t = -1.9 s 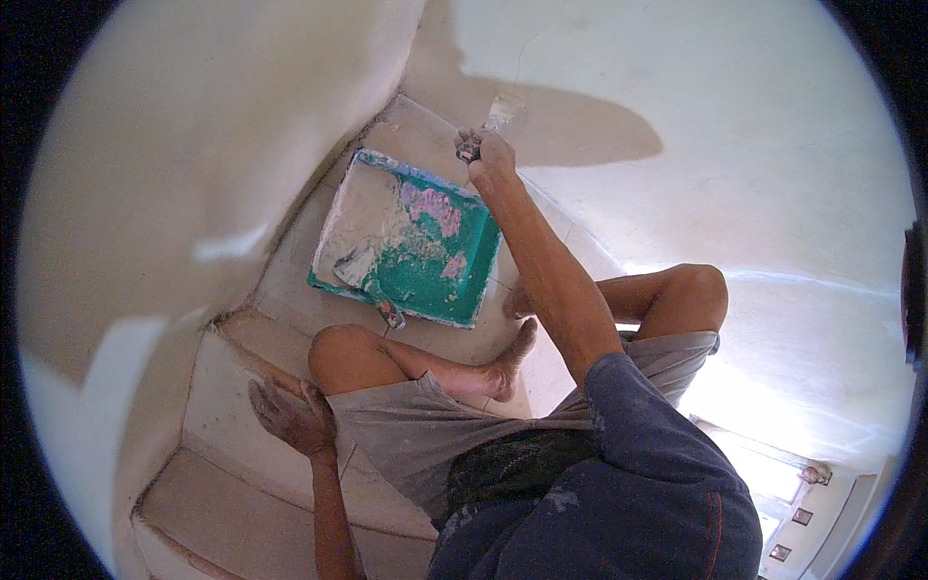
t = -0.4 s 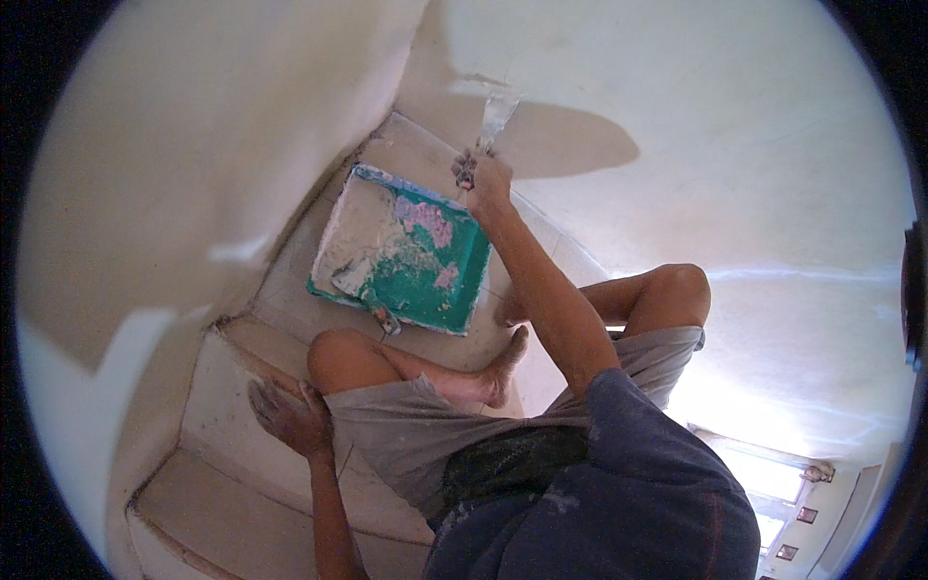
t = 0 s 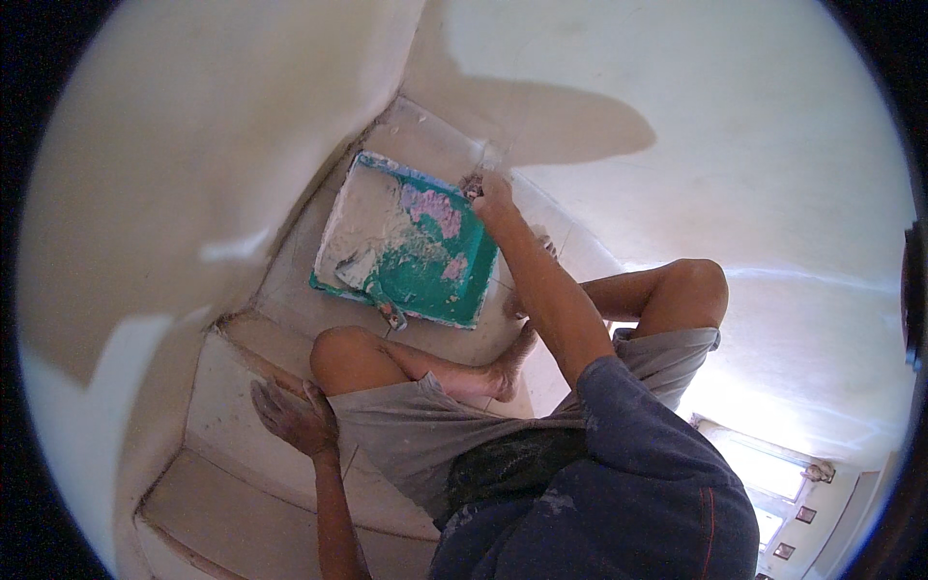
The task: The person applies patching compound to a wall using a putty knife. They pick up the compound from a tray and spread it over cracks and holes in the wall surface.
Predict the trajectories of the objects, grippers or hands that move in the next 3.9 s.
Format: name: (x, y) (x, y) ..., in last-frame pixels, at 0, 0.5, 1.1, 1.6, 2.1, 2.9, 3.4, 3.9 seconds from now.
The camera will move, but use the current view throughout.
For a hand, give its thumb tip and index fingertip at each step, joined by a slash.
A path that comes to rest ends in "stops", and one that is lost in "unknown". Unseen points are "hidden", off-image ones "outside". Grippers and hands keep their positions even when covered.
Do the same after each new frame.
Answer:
narrow metal putty knife: (486, 167) (489, 130) (442, 214) (463, 254) (472, 259) (461, 255) (437, 242) (406, 240)
wide green-handled scraper: (368, 284) (368, 284) (368, 284) (368, 284) (377, 273) (392, 272) (398, 267) (389, 259)
left hand: (305, 383)/(269, 377) (306, 383)/(269, 378) (306, 380)/(268, 379) (309, 377)/(271, 373) (307, 374)/(273, 368) (399, 287)/(397, 295) (407, 286)/(404, 297) (398, 273)/(400, 287)
right hand: (475, 170)/(471, 171) (478, 126)/(477, 127) (452, 240)/(461, 238) (480, 277)/(493, 268) (384, 294)/(401, 295) (474, 285)/(481, 271) (448, 268)/(451, 264) (417, 258)/(425, 258)

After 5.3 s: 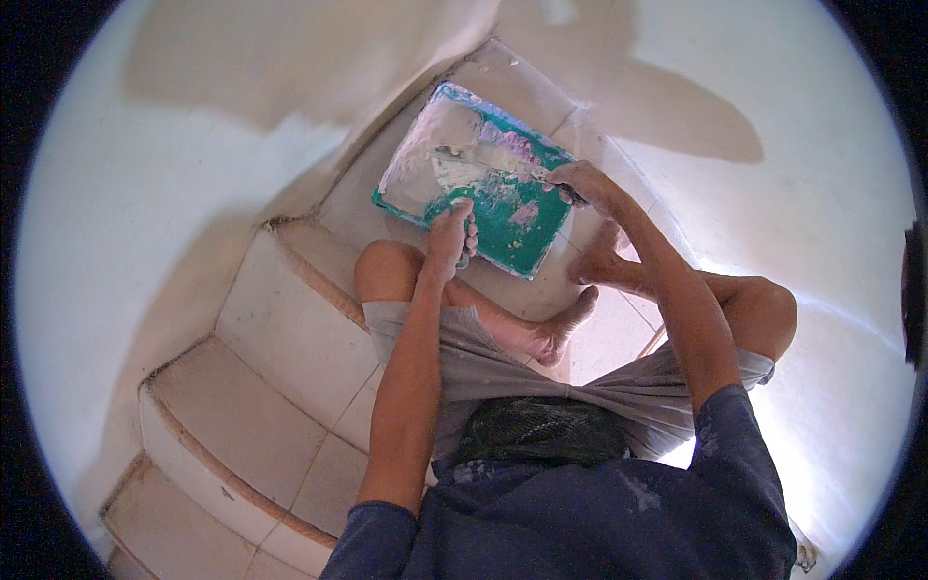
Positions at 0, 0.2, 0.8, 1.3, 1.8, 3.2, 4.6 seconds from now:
narrow metal putty knife: (528, 173) (502, 164) (523, 141) (522, 151) (491, 134) (505, 180) (505, 180)
wide green-handled scraper: (458, 188) (463, 190) (452, 179) (454, 181) (461, 181) (597, 128) (605, 65)
left hand: (469, 203)/(469, 221) (473, 206)/(473, 223) (470, 210)/(451, 209) (473, 214)/(458, 211) (475, 220)/(455, 213) (332, 280)/(326, 302) (331, 284)/(327, 306)
right hand: (548, 178)/(548, 193) (522, 169)/(525, 185) (547, 153)/(544, 137) (560, 168)/(546, 156) (509, 139)/(503, 129) (580, 129)/(571, 131) (583, 54)/(584, 58)

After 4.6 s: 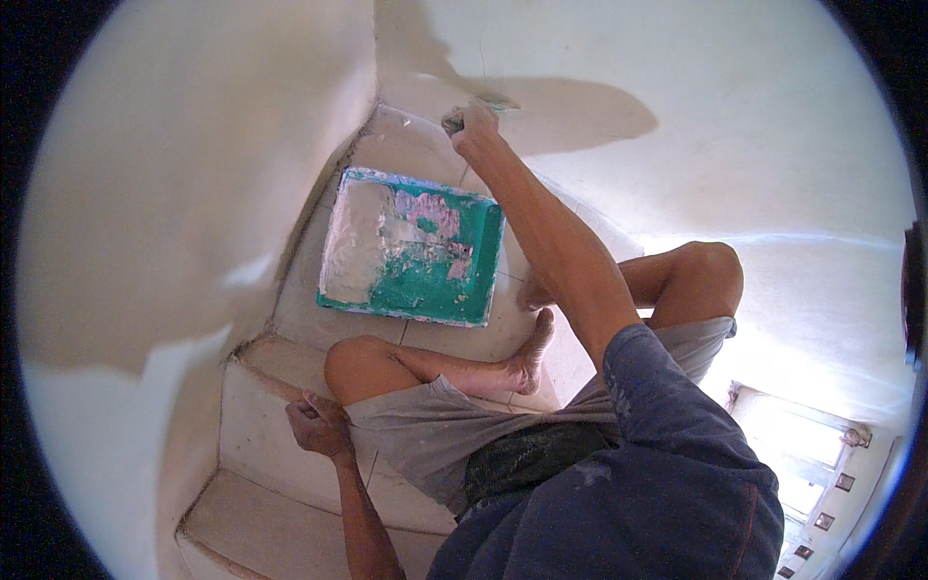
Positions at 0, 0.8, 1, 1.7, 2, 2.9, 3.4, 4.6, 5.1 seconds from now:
wide green-handled scraper: (487, 106) (498, 182) (503, 175) (481, 104) (425, 158) (478, 274) (508, 278) (352, 216) (329, 217)
left hand: (307, 392)/(310, 412) (306, 393)/(309, 413) (305, 390)/(302, 409) (295, 398)/(271, 400) (272, 393)/(261, 395) (407, 305)/(393, 298) (385, 285)/(374, 301) (360, 240)/(361, 250) (336, 236)/(344, 247)
right hand: (465, 98)/(467, 101) (481, 189)/(475, 198) (493, 175)/(484, 182) (464, 110)/(457, 119) (410, 190)/(407, 205) (470, 308)/(478, 312) (496, 309)/(498, 314) (451, 253)/(450, 247) (435, 266)/(440, 258)

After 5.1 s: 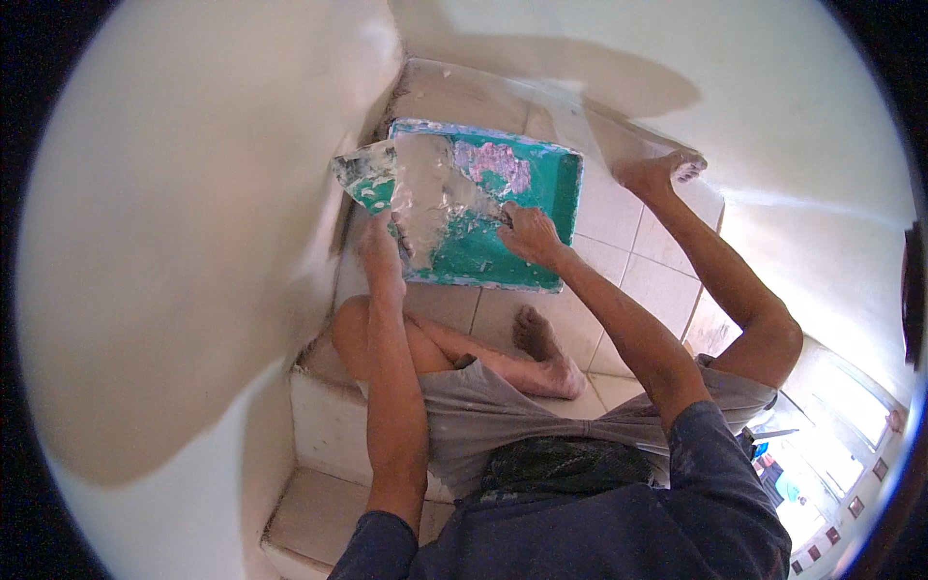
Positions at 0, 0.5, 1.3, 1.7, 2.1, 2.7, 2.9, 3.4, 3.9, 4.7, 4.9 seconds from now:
narrow metal putty knife: (484, 206) (464, 199) (447, 217) (432, 234) (482, 215) (507, 163) (529, 158) (566, 147) (529, 161) stops
wide green-handled scraper: (373, 188) (367, 204) (362, 199) (363, 198) (371, 196) (414, 199) (425, 206) (419, 213) (424, 211) (426, 204) (427, 202)
left hand: (385, 210)/(396, 220) (381, 236)/(390, 247) (372, 228)/(386, 233) (373, 227)/(387, 228) (378, 226)/(393, 231) (398, 243)/(417, 253) (405, 249)/(425, 257) (404, 257)/(425, 258) (407, 255)/(429, 257) stops
right hand: (504, 227)/(508, 216) (479, 221)/(482, 209) (460, 231)/(466, 224) (448, 241)/(454, 249) (501, 234)/(495, 238) (538, 193)/(529, 166) (556, 187)/(548, 163) (588, 181)/(580, 162) (571, 182)/(576, 199) (548, 195)/(553, 170) (560, 192)/(562, 169)

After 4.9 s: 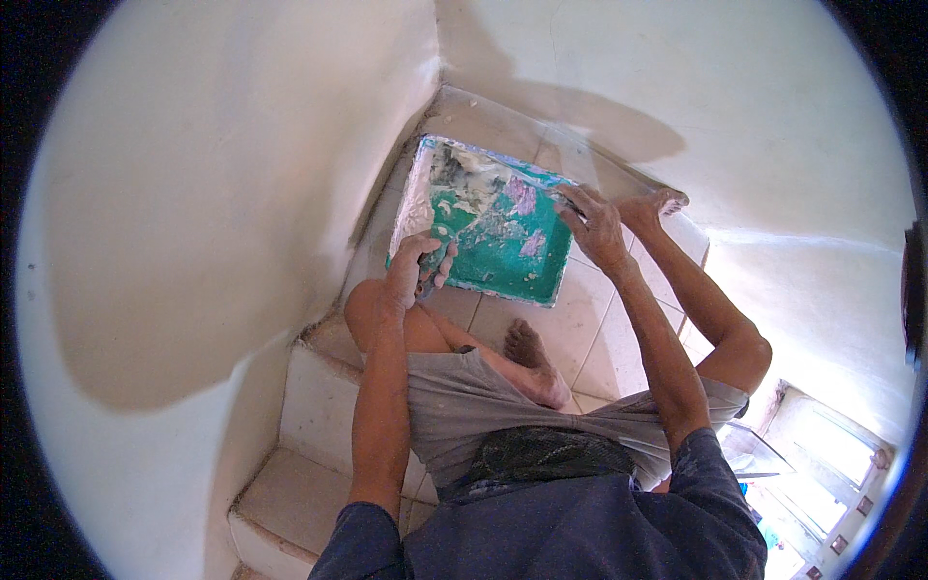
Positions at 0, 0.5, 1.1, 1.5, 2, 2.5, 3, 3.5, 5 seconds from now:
narrow metal putty knife: (539, 180) (554, 197) (537, 204) (550, 207) (560, 148) (553, 127) (548, 90) (538, 139) (545, 141)
wide green-handled scraper: (454, 203) (447, 195) (460, 203) (468, 210) (445, 201) (430, 203) (445, 203) (425, 202) (427, 206)
left hand: (435, 240)/(450, 250) (438, 233)/(448, 234) (451, 237)/(439, 233) (457, 244)/(441, 230) (439, 234)/(444, 241) (423, 239)/(434, 243) (434, 240)/(446, 244) (420, 240)/(431, 244) (420, 242)/(430, 248)
right hand: (562, 208)/(566, 190) (579, 233)/(582, 218) (555, 226)/(561, 223) (571, 230)/(571, 228) (567, 182)/(557, 182) (547, 140)/(543, 142) (524, 76)/(528, 83) (525, 151)/(525, 151) (525, 145)/(525, 146)

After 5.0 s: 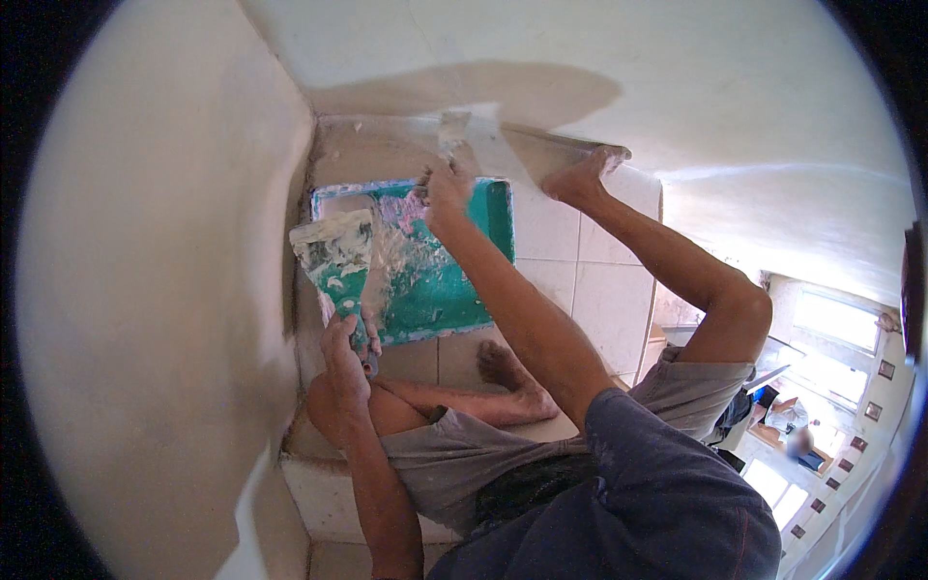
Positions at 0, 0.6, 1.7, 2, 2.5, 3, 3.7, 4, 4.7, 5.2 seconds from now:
narrow metal putty knife: (448, 145) (448, 142) (417, 97) (403, 76) (433, 136) (421, 114) (459, 146) (493, 144) (458, 48) outside
right hand: (427, 158)/(428, 159) (436, 146)/(438, 145) (393, 95)/(392, 97) (381, 62)/(382, 66) (428, 140)/(420, 148) (410, 115)/(405, 122) (449, 193)/(460, 186) (515, 180)/(522, 149) (470, 31)/(477, 13) outside

